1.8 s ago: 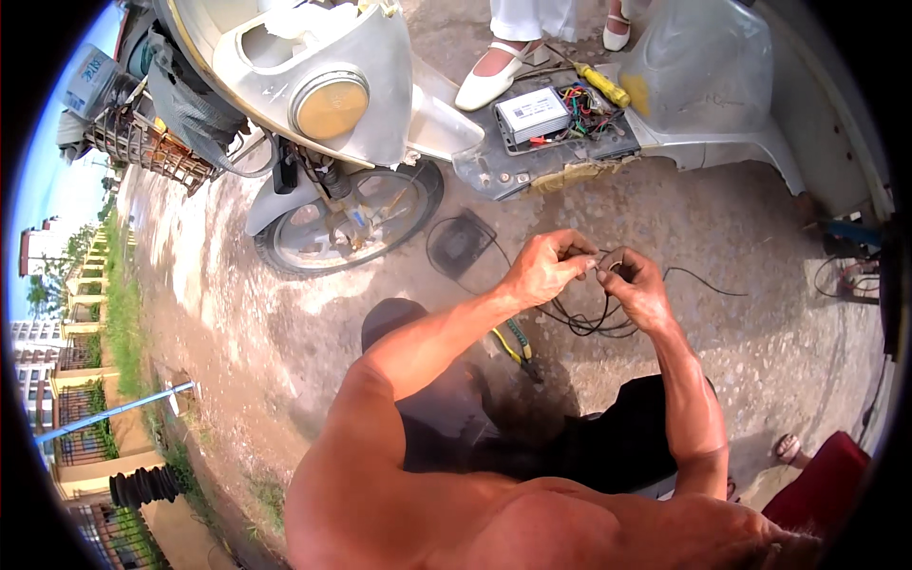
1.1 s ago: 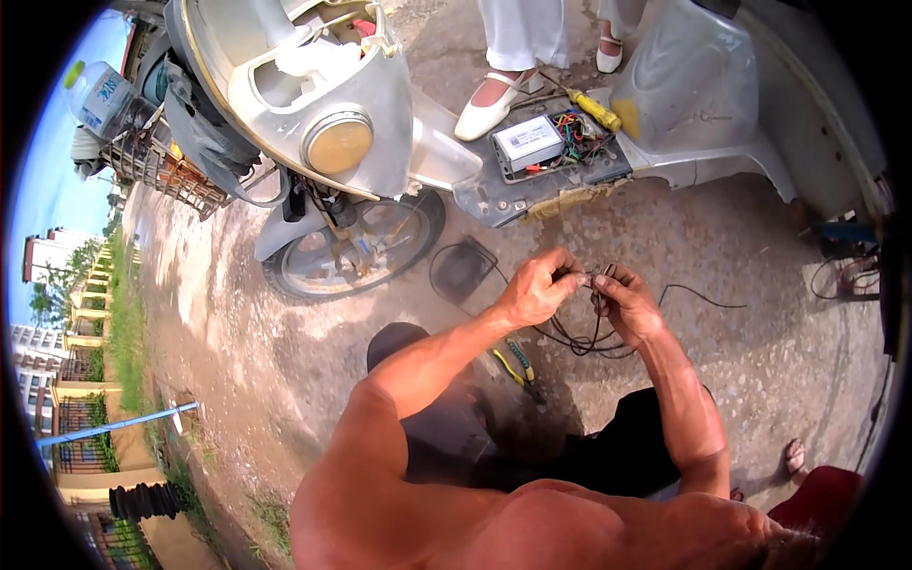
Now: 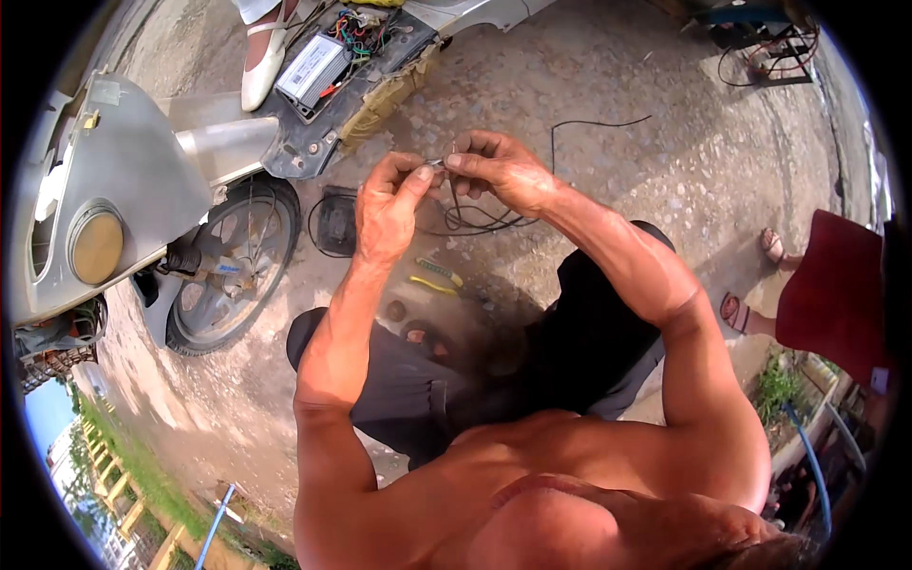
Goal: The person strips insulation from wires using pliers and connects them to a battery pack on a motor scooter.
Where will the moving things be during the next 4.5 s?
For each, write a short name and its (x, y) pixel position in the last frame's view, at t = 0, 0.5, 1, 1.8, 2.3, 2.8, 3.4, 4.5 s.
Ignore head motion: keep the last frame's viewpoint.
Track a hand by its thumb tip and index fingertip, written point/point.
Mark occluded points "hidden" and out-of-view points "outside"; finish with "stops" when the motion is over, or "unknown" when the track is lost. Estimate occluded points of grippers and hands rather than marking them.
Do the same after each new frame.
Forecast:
long black cable with red and white inner wires: (456, 202) (453, 176) (442, 187) (443, 207) (444, 212) (449, 214) (445, 207) (446, 215)
left hand: (425, 169)/(428, 168) (428, 181)/(433, 179) (407, 168)/(415, 162) (421, 176)/(421, 168) (406, 173)/(417, 171) (408, 172)/(416, 170) (413, 174)/(414, 171) (415, 179)/(421, 171)
right hand: (449, 161)/(450, 166) (463, 128)/(462, 133) (455, 137)/(445, 138) (436, 181)/(436, 180) (438, 182)/(432, 185) (431, 186)/(438, 190) (436, 167)/(435, 175) (429, 171)/(428, 167)

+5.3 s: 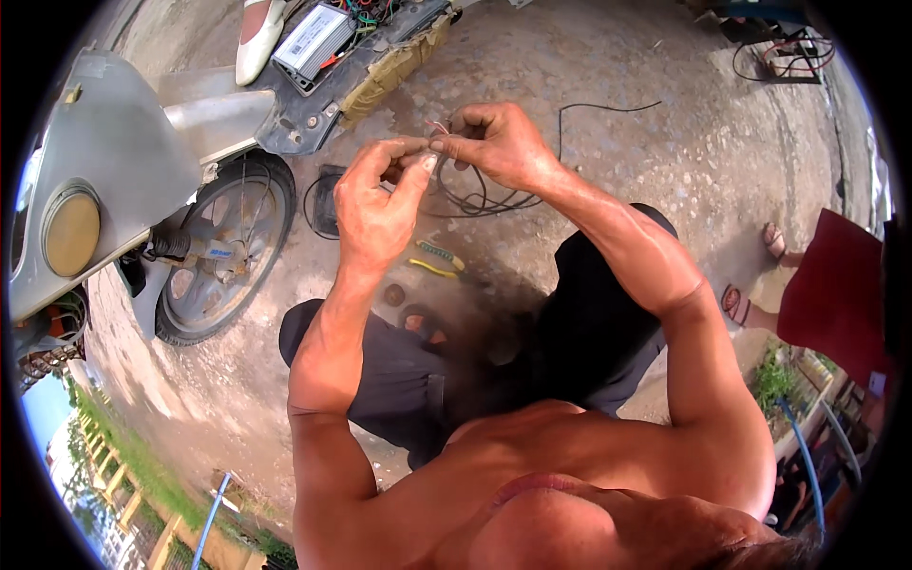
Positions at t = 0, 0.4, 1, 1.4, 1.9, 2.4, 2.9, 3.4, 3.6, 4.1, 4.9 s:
long black cable with red and white inner wires: (459, 192) (458, 200) (458, 201) (459, 196) (449, 188) (475, 155) (446, 181) (445, 166) (448, 163) (473, 168) (500, 143)
yellow and green handled pliers: (446, 261) (446, 261) (446, 261) (446, 261) (446, 261) (446, 261) (446, 261) (446, 261) (446, 261) (446, 261) (453, 215)
left hand: (433, 167)/(422, 144) (432, 158)/(420, 142) (411, 147)/(410, 142) (418, 165)/(416, 146) (405, 157)/(409, 146) (458, 197)/(462, 195) (366, 140)/(386, 132) (399, 161)/(405, 151) (414, 168)/(415, 158) (374, 152)/(384, 147) (442, 235)/(434, 223)
right hand: (433, 143)/(448, 147) (435, 163)/(447, 153) (431, 156)/(431, 166) (432, 144)/(436, 151) (431, 129)/(433, 141) (458, 88)/(457, 98) (440, 137)/(434, 151) (436, 149)/(436, 184) (438, 142)/(429, 161) (449, 129)/(450, 132) (482, 88)/(486, 93)

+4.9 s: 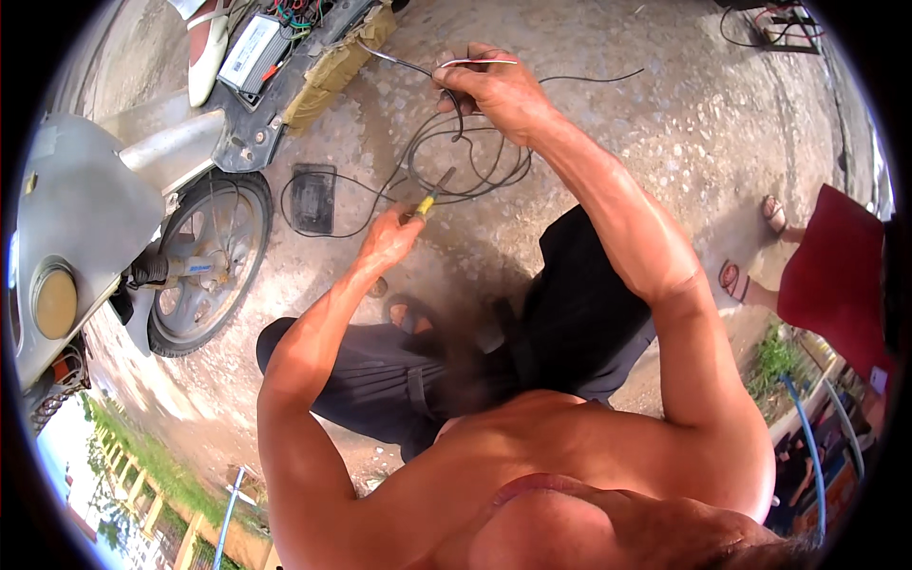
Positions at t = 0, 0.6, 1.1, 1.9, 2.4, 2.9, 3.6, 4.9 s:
long black cable with red and white inner wires: (460, 131) (458, 137) (448, 149) (480, 145) (454, 153) (471, 148) (486, 140) (459, 119)
yellow and green handled pliers: (426, 204) (398, 148) (401, 141) (408, 136) (401, 142) (412, 169) stops
short black scooter lead with red tip: hidden hidden hidden hidden hidden hidden (247, 90) (364, 58)
left hand: (419, 223)/(411, 211) (416, 195)/(417, 161) (423, 182)/(410, 157) (415, 168)/(412, 181) (409, 169)/(416, 180) (363, 75)/(354, 57) (237, 86)/(243, 84) (377, 109)/(364, 77)
right hand: (435, 75)/(442, 79) (431, 89)/(439, 89) (415, 109)/(428, 106) (429, 97)/(429, 102) (416, 95)/(426, 115) (426, 89)/(427, 110) (445, 77)/(449, 100) (432, 69)/(428, 70)

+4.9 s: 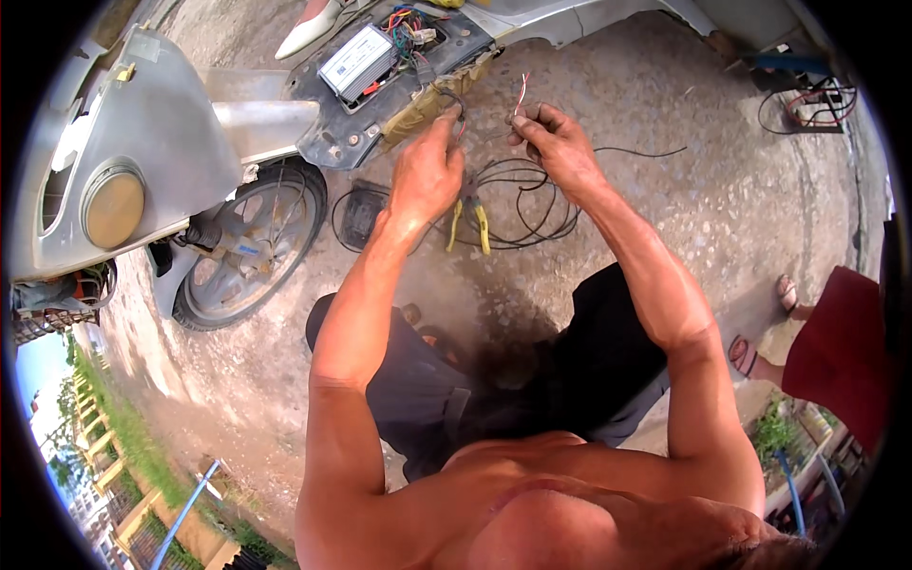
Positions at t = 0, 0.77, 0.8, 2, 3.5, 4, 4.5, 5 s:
long black cable with red and white inner wires: (530, 171) (506, 201) (508, 202) (526, 201) (534, 210) (531, 219) stops
yellow and green handled pliers: (469, 211) (469, 211) (469, 211) (469, 211) (488, 211) (487, 200) (483, 195) (481, 187)
short black scooter lead with red tip: (453, 97) (483, 77) stops
left hand: (459, 147)/(452, 114) (469, 149)/(475, 146) (469, 148)/(476, 144) (462, 226)/(446, 216) (486, 223)/(493, 222) (484, 221)/(488, 212) (487, 213)/(476, 191) (483, 207)/(469, 184)
right hand: (515, 122)/(509, 122) (484, 152)/(485, 156) (484, 154)/(487, 156) (505, 157)/(510, 155) (513, 150)/(515, 154) (505, 160)/(515, 164) (507, 170)/(521, 170) (500, 167)/(510, 175)

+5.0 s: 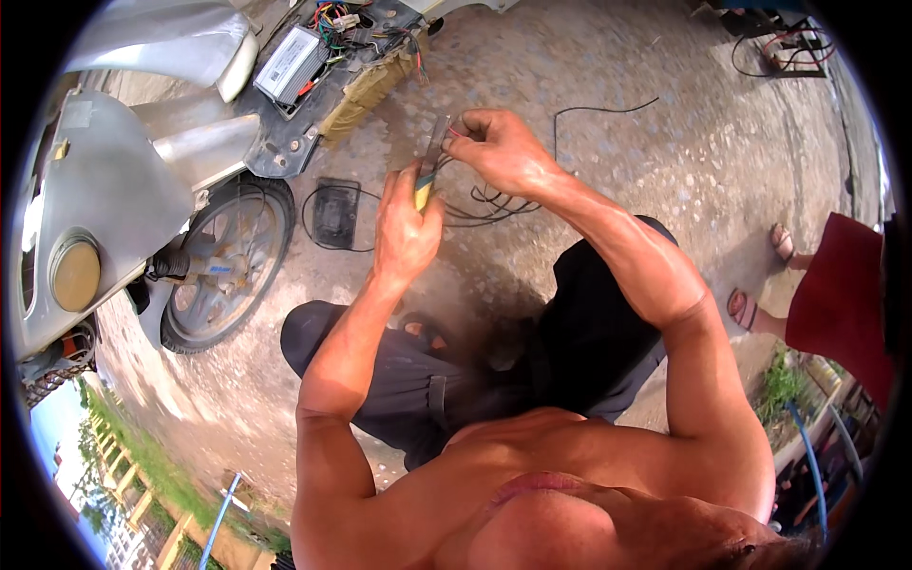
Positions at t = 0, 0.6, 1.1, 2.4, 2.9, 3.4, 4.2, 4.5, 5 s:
long black cable with red and white inner wires: (484, 197) (475, 179) (466, 187) (471, 202) (468, 199) (469, 204) (479, 195) (507, 162) (467, 199)
yellow and green handled pliers: (428, 171) (382, 171) (407, 168) (412, 187) (412, 173) (409, 195) (375, 189) (395, 183) (400, 173)
left hand: (438, 190)/(421, 168) (406, 180)/(414, 161) (417, 189)/(413, 175) (418, 199)/(434, 195) (412, 188)/(400, 167) (416, 200)/(437, 190) (407, 204)/(397, 175) (431, 199)/(420, 177) (448, 200)/(423, 167)
right hand: (447, 146)/(461, 152) (449, 126)/(458, 139) (444, 144)/(451, 166) (425, 148)/(427, 173) (432, 148)/(446, 153) (422, 142)/(427, 151) (430, 131)/(443, 145) (419, 145)/(419, 159) (440, 110)/(438, 123)

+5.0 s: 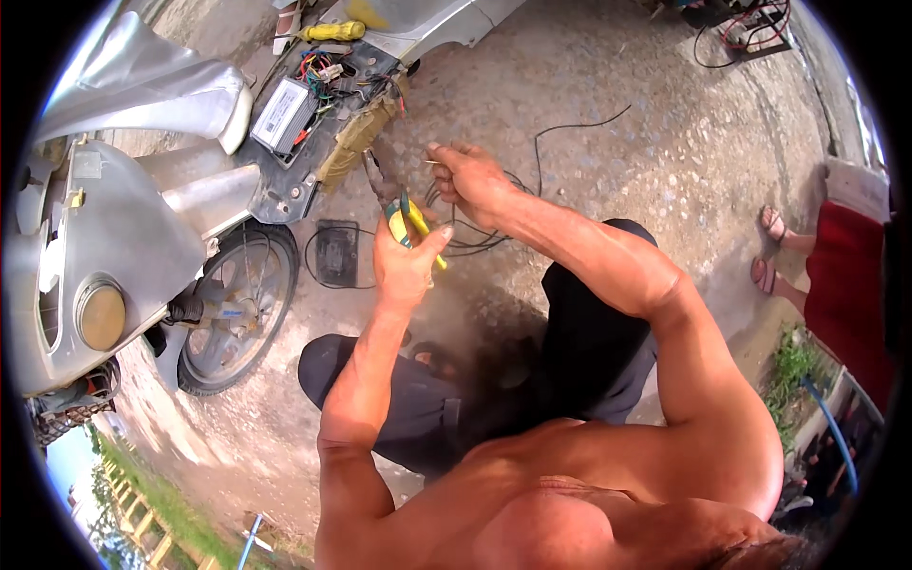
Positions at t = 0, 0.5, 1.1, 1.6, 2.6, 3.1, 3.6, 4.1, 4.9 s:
long black cable with red and white inner wires: (463, 228) (471, 235) (460, 238) (460, 238) (452, 217) (450, 220) (448, 220) (463, 208) (463, 158)
yellow and green handled pliers: (399, 209) (408, 209) (371, 209) (354, 207) (408, 210) (407, 210) (400, 206) (383, 231) (419, 281)
left hand: (445, 230)/(420, 202) (446, 220)/(431, 203) (406, 220)/(396, 201) (394, 215)/(381, 195) (425, 225)/(422, 216) (425, 223)/(419, 213) (418, 222)/(409, 202) (405, 233)/(402, 227) (304, 83)/(303, 79)
right hand: (430, 147)/(429, 159) (427, 146)/(426, 161) (415, 212)/(421, 213) (419, 193)/(423, 200) (420, 174)/(431, 177) (417, 175)/(428, 180) (416, 174)/(420, 175) (450, 138)/(455, 145) (433, 48)/(438, 57)

